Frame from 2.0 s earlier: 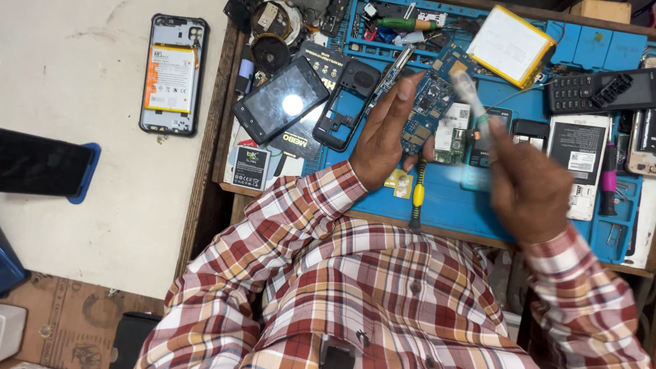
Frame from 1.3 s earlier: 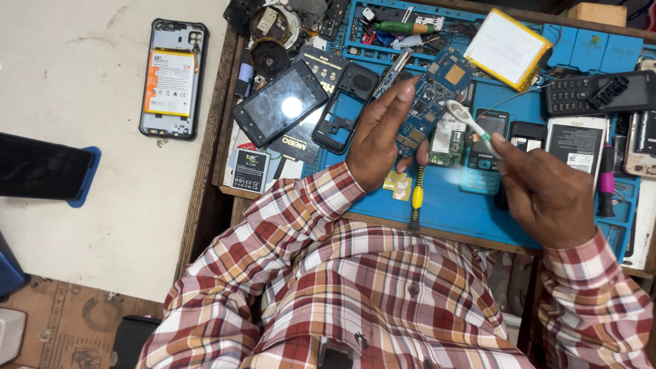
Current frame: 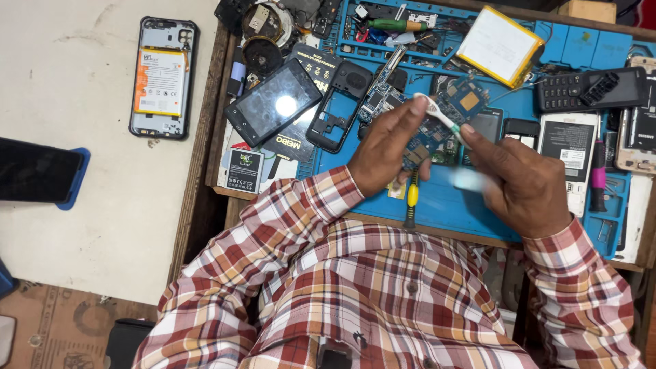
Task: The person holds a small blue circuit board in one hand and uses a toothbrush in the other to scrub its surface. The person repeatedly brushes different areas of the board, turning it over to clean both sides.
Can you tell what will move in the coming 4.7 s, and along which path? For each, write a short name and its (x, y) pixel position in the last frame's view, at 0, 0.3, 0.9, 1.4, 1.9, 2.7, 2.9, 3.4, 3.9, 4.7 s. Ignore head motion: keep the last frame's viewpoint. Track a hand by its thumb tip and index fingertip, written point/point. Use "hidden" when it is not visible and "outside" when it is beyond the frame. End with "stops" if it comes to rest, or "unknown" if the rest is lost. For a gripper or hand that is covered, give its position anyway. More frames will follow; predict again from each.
blue circuit board: (443, 122) (433, 108) (430, 104) (433, 98) (435, 100) (432, 103) (435, 100) (445, 114) (442, 114) (441, 106)
green and white toothbrush: (456, 130) (453, 144) (464, 120) (454, 144) (442, 155) (462, 143) (479, 134) (460, 128) (474, 128) (467, 141)
left hand: (416, 98)/(447, 118) (401, 89)/(431, 86) (403, 91)/(437, 77) (403, 88)/(434, 75) (403, 89)/(437, 79) (410, 92)/(433, 75) (413, 99)/(436, 72) (423, 101)/(456, 99) (411, 90)/(450, 95) (406, 89)/(441, 83)
right hand: (483, 172)/(479, 136) (489, 180)/(468, 146) (478, 158)/(478, 122) (470, 170)/(460, 142) (469, 172)/(450, 155) (494, 168)/(476, 144) (499, 164)/(492, 132) (487, 171)/(481, 135) (497, 157)/(489, 125) (481, 163)/(469, 133)

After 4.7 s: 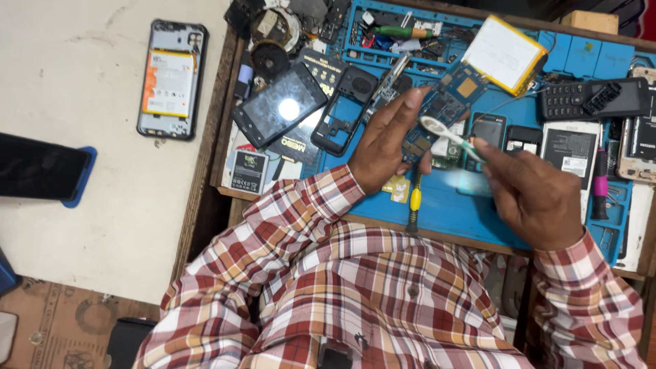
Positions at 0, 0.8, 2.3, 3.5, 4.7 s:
blue circuit board: (443, 112) (469, 141) (514, 129) (466, 144) (437, 109)
green and white toothbrush: (466, 147) (538, 107) (570, 102) (514, 101) (448, 139)
left hand: (410, 95)/(443, 90) (455, 137)/(477, 118) (132, 51)/outside (454, 118)/(467, 108) (397, 82)/(447, 102)
right hand: (480, 169)/(469, 139) (527, 145)/(508, 144) (568, 127)/(537, 143) (516, 138)/(488, 144) (469, 170)/(464, 143)

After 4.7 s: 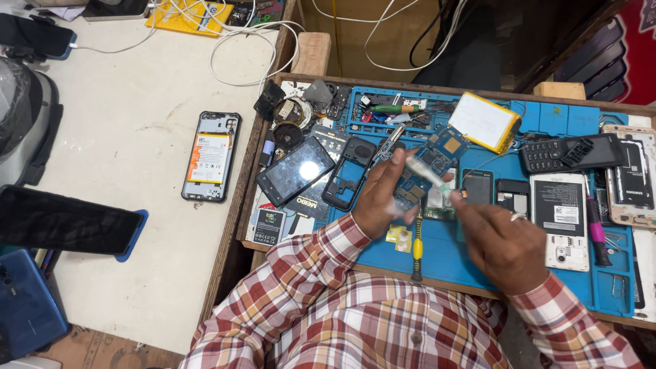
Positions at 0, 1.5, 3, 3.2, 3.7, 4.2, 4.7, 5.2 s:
blue circuit board: (430, 167) (441, 169) (451, 169) (451, 171) (458, 176) (473, 194) (451, 171) (437, 164)
green and white toothbrush: (447, 192) (479, 182) (491, 177) (530, 174) (524, 182) (506, 203) (502, 189) (475, 181)
left hand: (395, 148)/(439, 162) (420, 165)/(448, 157) (426, 169)/(455, 160) (428, 172)/(456, 161) (432, 177)/(460, 171) (446, 193)/(473, 188) (423, 169)/(453, 162) (414, 162)/(443, 149)
right hand: (469, 218)/(459, 194) (490, 211)/(484, 189) (508, 206)/(503, 183) (527, 201)/(533, 174) (536, 210)/(540, 183) (528, 218)/(521, 196) (513, 212)/(510, 198) (486, 212)/(480, 191)

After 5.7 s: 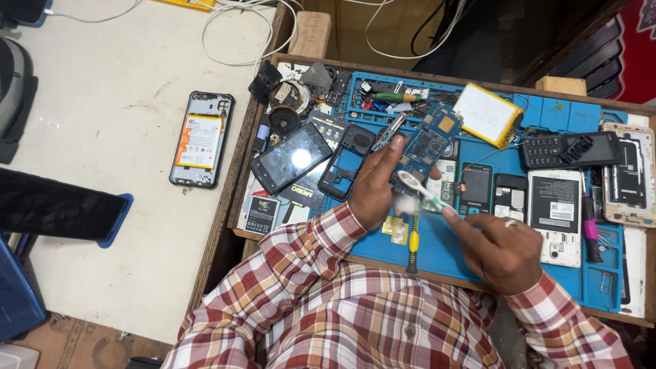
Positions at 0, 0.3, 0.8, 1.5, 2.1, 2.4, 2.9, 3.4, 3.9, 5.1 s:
blue circuit board: (427, 148) (432, 145) (443, 157) (441, 155) (446, 161) (432, 150) (445, 161) (440, 158) (435, 148) (460, 171)
green and white toothbrush: (438, 204) (434, 201) (464, 189) (484, 179) (487, 176) (496, 176) (483, 175) (455, 194) (522, 165) (474, 184)
left hand: (396, 137)/(437, 151) (395, 138)/(436, 152) (412, 147)/(444, 167) (408, 149)/(446, 156) (415, 151)/(447, 165) (405, 141)/(435, 154) (418, 152)/(447, 169) (411, 147)/(442, 169) (406, 141)/(438, 158) (426, 166)/(460, 176)
right hand: (473, 217)/(458, 202) (466, 218)/(454, 205) (489, 209)/(484, 193) (490, 202)/(492, 183) (504, 201)/(502, 181) (507, 200)/(512, 176) (495, 204)/(496, 176) (473, 219)/(465, 197) (528, 191)/(536, 169) (496, 213)/(496, 192)

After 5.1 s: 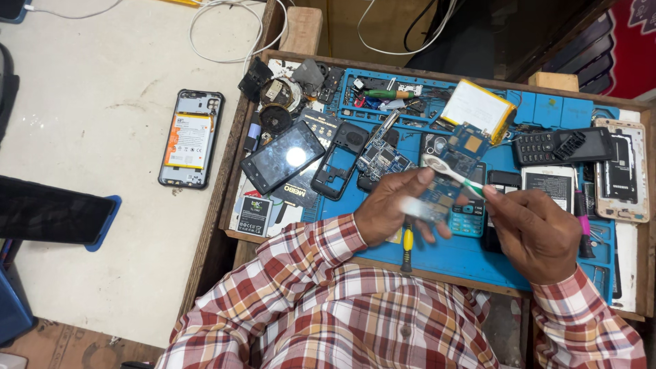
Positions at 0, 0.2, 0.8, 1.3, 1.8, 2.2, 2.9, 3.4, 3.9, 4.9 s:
blue circuit board: (454, 172) (432, 157) (435, 157) (433, 155) (435, 158) (423, 140) (423, 145) (423, 146) (430, 153) (431, 157)
green and white toothbrush: (468, 184) (476, 188) (461, 184) (467, 187) (471, 173) (500, 174) (471, 179) (468, 188) (475, 181) (461, 188)
left hand: (420, 168)/(455, 177) (402, 153)/(434, 171) (403, 155)/(435, 179) (403, 154)/(433, 177) (402, 151)/(434, 173) (394, 142)/(433, 146) (421, 171)/(438, 131) (420, 173)/(438, 134) (416, 166)/(446, 140) (404, 156)/(438, 139)
right hand: (490, 214)/(491, 193) (496, 214)/(493, 194) (489, 213)/(483, 194) (488, 210)/(481, 192) (494, 199)/(492, 181) (509, 200)/(515, 179) (484, 219)/(482, 201) (485, 219)/(487, 198) (490, 212)/(492, 191) (479, 213)/(476, 194)

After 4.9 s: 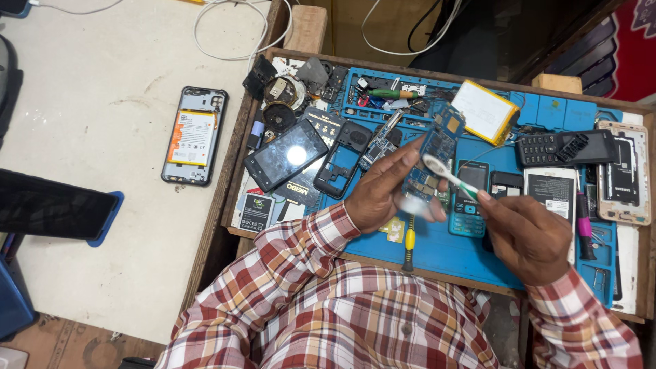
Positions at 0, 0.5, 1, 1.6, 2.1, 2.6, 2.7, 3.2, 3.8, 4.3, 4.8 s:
blue circuit board: (434, 156) (447, 164) (436, 151) (436, 153) (441, 154) (437, 151) (432, 149) (444, 158) (440, 157) (438, 159) (422, 156)
green and white toothbrush: (463, 187) (463, 173) (520, 170) (499, 180) (500, 181) (497, 182) (501, 179) (483, 179) (488, 174) (455, 193) (467, 182)
left hand: (407, 154)/(440, 137) (418, 162)/(450, 159) (406, 149)/(443, 127) (406, 151)/(443, 129) (411, 151)/(449, 135) (407, 149)/(447, 139) (404, 146)/(444, 135) (415, 156)/(448, 143) (407, 149)/(445, 148) (407, 159)/(437, 138) (391, 139)/(434, 141)
right hand: (480, 211)/(478, 193) (481, 203)/(484, 185) (529, 200)/(534, 177) (523, 202)/(513, 182) (524, 202)/(512, 185) (521, 203)/(509, 184) (520, 203)/(514, 183) (496, 207)/(504, 186) (494, 205)/(496, 187) (480, 211)/(473, 198) (484, 213)/(486, 194)

